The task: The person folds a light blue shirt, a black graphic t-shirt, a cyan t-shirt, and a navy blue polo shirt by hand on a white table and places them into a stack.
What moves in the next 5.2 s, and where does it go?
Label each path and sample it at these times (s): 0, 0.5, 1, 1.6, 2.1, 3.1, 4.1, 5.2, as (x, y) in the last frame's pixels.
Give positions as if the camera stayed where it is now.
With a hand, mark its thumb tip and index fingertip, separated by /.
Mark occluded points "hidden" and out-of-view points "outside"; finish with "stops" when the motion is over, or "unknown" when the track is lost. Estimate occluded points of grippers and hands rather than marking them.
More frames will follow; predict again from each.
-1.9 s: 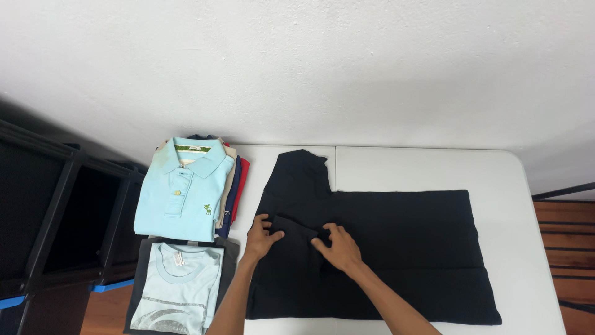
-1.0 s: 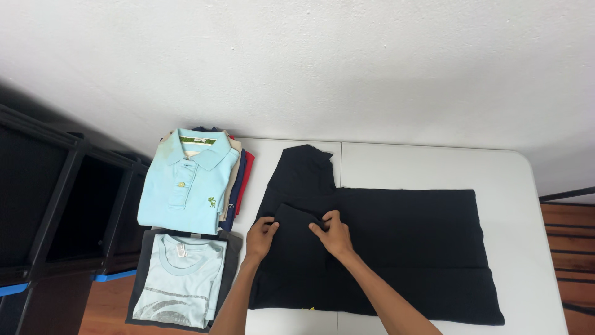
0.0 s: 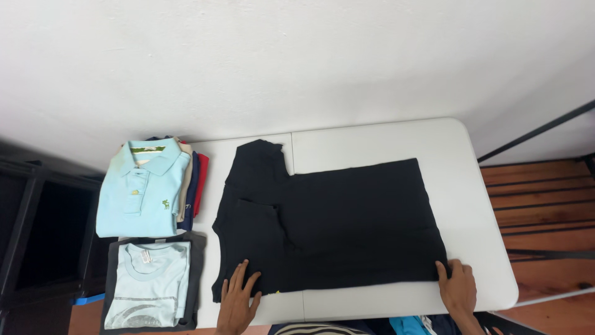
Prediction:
black graphic t-shirt: (328, 230) (336, 233) (334, 226) (328, 227) (331, 223) (340, 244) (336, 233) (338, 237)
left hand: (258, 294)/(258, 273) (250, 265)/(244, 253) (252, 211)/(247, 211) (226, 270)/(240, 264) (246, 178)/(233, 163) (247, 243)/(245, 242) (255, 209)/(250, 202) (243, 233)/(238, 234)
right hand: (440, 263)/(451, 268) (378, 254)/(383, 241) (273, 217)/(282, 213) (284, 259)/(287, 256) (400, 182)/(397, 156) (437, 229)/(437, 219) (396, 203)/(404, 188) (286, 220)/(289, 224)

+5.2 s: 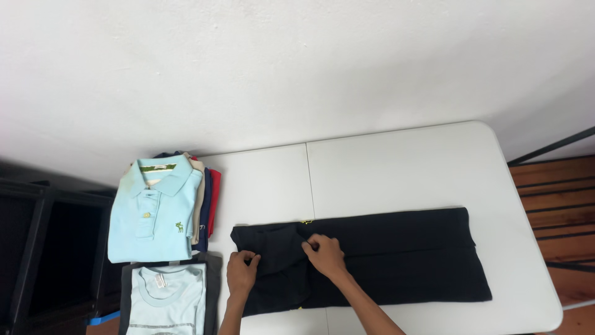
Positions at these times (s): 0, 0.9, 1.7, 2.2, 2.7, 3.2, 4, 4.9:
black graphic t-shirt: (361, 262) (358, 258) (374, 262) (420, 275) (395, 279) (351, 273) (425, 271) (380, 274)
left hand: (257, 257)/(252, 258) (257, 245)/(238, 241) (341, 244)/(337, 240) (443, 226)/(465, 206) (407, 232)/(412, 227) (337, 237)/(340, 223) (429, 203)/(434, 197) (385, 239)/(379, 221)
right hand: (305, 244)/(308, 248) (295, 236)/(308, 225) (456, 278)/(466, 268) (475, 290)/(491, 287) (451, 310)/(467, 305) (374, 311)/(380, 306) (492, 284)/(502, 281) (411, 290)/(438, 286)

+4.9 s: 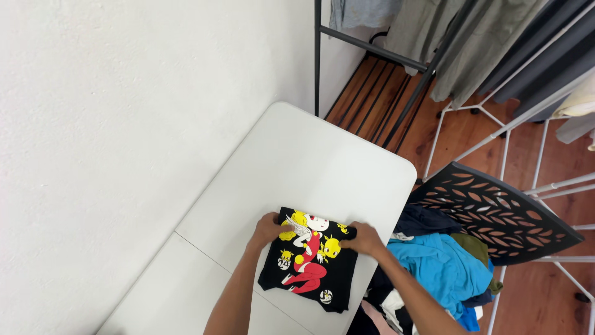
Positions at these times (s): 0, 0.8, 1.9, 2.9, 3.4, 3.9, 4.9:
black graphic t-shirt: (310, 258) (322, 226) (177, 327) outside outside stops
cyan t-shirt with pink logo: (441, 270) (441, 270) (441, 270) (441, 270) (441, 270) (441, 270) (460, 239)
left hand: (293, 227)/(281, 217) (277, 245)/(278, 229) outside/(130, 325) outside outside/(260, 334) (399, 261)/(404, 254) (468, 212)/(454, 220)
right hand: (342, 239)/(354, 216) (348, 269)/(348, 260) (212, 311)/(203, 259) outside outside/(305, 316) (437, 276)/(439, 263) (457, 239)/(475, 213)

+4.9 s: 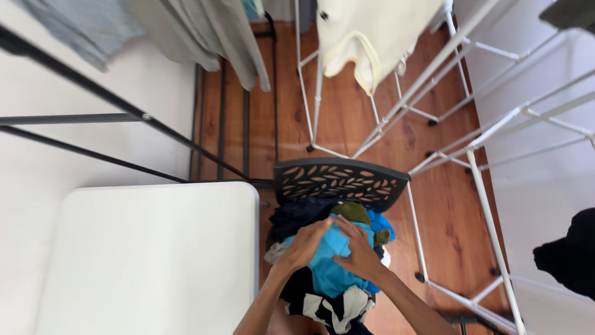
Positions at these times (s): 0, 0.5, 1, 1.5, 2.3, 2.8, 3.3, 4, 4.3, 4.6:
cyan t-shirt with pink logo: (335, 256) outside outside outside outside outside outside outside outside outside
left hand: (327, 227)/(323, 237) outside unknown
right hand: (333, 257)/(332, 225) outside/(315, 289) outside outside (115, 308)/(68, 334) (240, 278)/(217, 277) (159, 275)/(172, 252) (173, 257)/(193, 243) (176, 254)/(197, 239) (188, 266)/(196, 245)

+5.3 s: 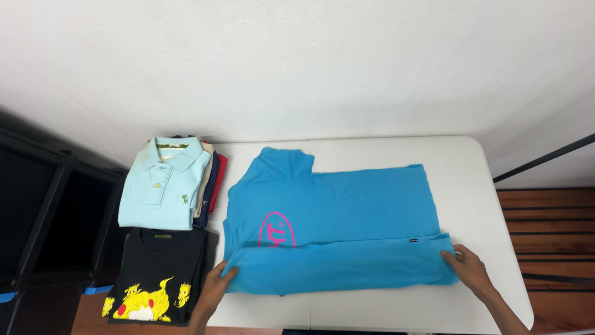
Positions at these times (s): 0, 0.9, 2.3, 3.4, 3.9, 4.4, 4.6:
left hand: (240, 267)/(238, 269) (249, 260)/(238, 270) (235, 304)/(228, 302) (266, 228)/(262, 225) (258, 252)/(257, 245) (263, 244)/(257, 248) (262, 238)/(256, 238)
right hand: (442, 253)/(444, 255) (341, 251)/(342, 249) (362, 265)/(359, 250) (309, 234)/(313, 224) (327, 228)/(325, 225) (313, 252)/(315, 249) (313, 252)/(317, 240)

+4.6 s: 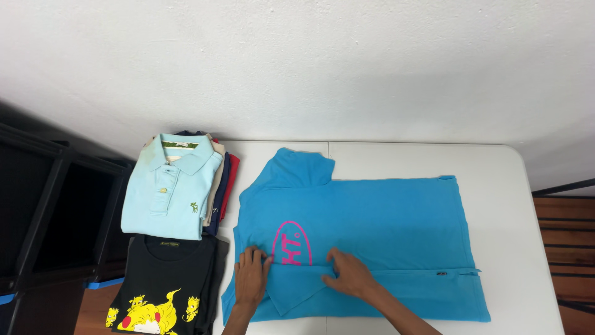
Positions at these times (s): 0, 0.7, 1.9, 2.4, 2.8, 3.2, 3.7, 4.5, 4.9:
cyan t-shirt with pink logo: (353, 246) (363, 242) (357, 269) (360, 270) (359, 267) (367, 255) (367, 247) (390, 252) (409, 253)
left hand: (271, 261)/(265, 259) (279, 185)/(270, 177) (257, 248)/(245, 242) (266, 244)/(260, 241) (259, 234)/(256, 227) (265, 201)/(249, 214) (282, 196)/(281, 192) (448, 219)/(466, 205) (461, 216)/(461, 207)
right hand: (330, 280)/(333, 266) (447, 196)/(445, 187) (459, 242)/(468, 235) (452, 237)/(469, 234) (449, 240)/(464, 233) (472, 235)/(492, 238) (480, 239)/(492, 249) (467, 282)/(477, 293) (495, 291)/(495, 294)

